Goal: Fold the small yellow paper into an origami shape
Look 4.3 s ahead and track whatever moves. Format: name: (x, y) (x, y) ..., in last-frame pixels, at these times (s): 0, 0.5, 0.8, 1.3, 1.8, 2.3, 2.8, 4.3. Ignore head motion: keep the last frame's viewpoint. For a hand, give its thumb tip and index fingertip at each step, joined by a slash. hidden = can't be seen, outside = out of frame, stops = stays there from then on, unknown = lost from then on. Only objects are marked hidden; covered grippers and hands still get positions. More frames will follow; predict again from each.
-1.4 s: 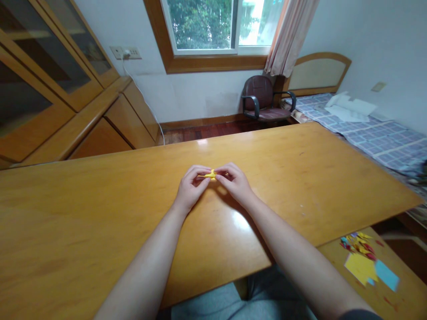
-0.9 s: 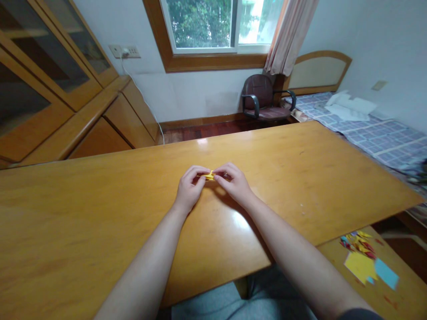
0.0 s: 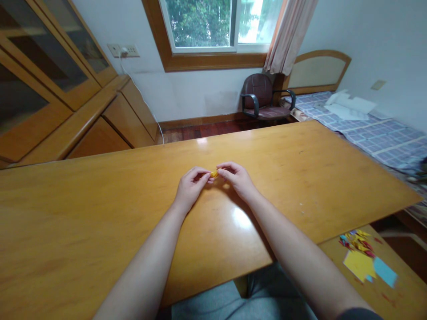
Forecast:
right hand: (219, 171)/(218, 169) (222, 167)/(220, 169) (221, 169)/(220, 172) (218, 175)/(215, 174) (214, 182)/(213, 177) (214, 182)/(214, 178) (215, 181)/(215, 178) (218, 174)/(219, 170)

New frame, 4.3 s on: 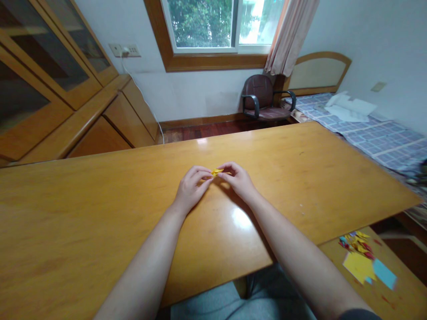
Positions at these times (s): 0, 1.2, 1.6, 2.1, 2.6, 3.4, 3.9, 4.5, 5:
left hand: (212, 180)/(213, 179) (211, 178)/(211, 171) (212, 179)/(213, 174) (210, 178)/(212, 175) (209, 178)/(211, 175) (211, 177)/(210, 173) (211, 177)/(211, 174) (210, 177)/(211, 175) (210, 176)/(210, 171)

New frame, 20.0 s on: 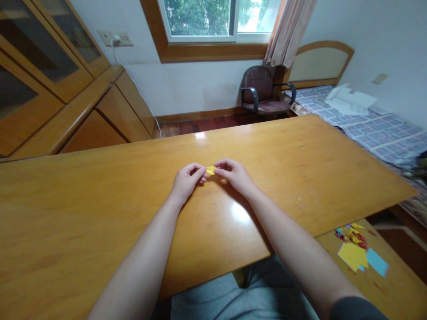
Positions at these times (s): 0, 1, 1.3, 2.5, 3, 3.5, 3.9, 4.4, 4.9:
right hand: (215, 171)/(215, 167) (216, 170)/(218, 168) (214, 172)/(214, 172) (215, 172)/(216, 174) (217, 169)/(218, 172) (214, 173)/(213, 174) (214, 173)/(215, 176) (215, 172)/(216, 175) (218, 168)/(219, 171)

